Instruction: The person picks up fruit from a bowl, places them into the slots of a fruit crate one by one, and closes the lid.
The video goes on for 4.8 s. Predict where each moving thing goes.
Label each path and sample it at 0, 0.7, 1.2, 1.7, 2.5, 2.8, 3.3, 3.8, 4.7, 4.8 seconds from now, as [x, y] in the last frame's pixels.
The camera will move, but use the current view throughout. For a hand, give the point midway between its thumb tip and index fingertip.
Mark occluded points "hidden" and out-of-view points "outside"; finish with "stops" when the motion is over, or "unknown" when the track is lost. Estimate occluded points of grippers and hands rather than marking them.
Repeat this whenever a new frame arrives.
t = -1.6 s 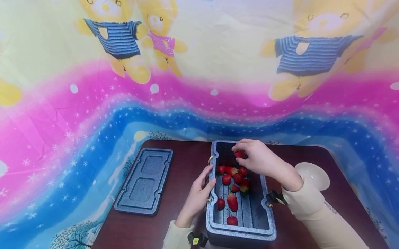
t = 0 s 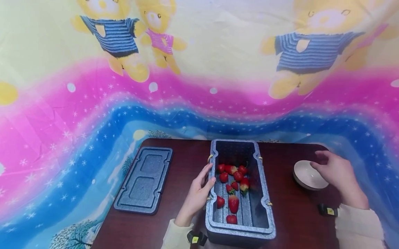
left hand: [216, 171] [216, 171] [216, 171] [215, 171] [214, 171] [210, 170] [189, 168] [148, 175] [109, 191] [108, 192]
right hand: [316, 159] [312, 178] unknown

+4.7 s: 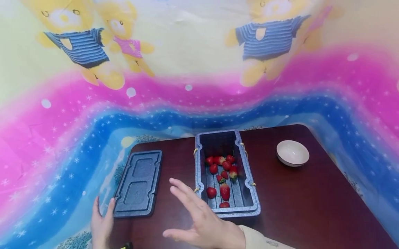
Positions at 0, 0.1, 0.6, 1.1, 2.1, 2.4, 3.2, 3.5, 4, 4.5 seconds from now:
gray foam crate lid: [138, 182] [138, 182] [138, 182] [138, 182] [138, 181] [144, 184] [155, 191] [150, 189] [132, 171] [171, 151]
left hand: [103, 198] [101, 200] [98, 201] [104, 201] [116, 205] [122, 209] [135, 216] [126, 214] [102, 199] [139, 175]
right hand: [169, 212] [167, 210] [150, 211] [154, 200] [156, 208] [160, 208] [175, 207] [169, 204] [158, 195] [202, 173]

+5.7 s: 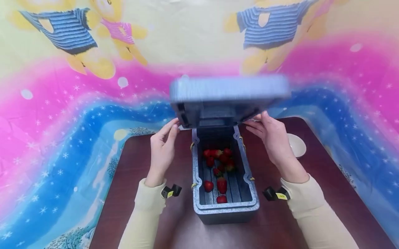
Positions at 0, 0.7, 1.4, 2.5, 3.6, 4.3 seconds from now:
gray foam crate lid: [226, 102] [223, 159] [221, 161] stops
left hand: [180, 122] [192, 147] [191, 153] [195, 120] [193, 127] [194, 167]
right hand: [256, 113] [251, 143] [248, 149] [240, 116] [240, 124] [253, 163]

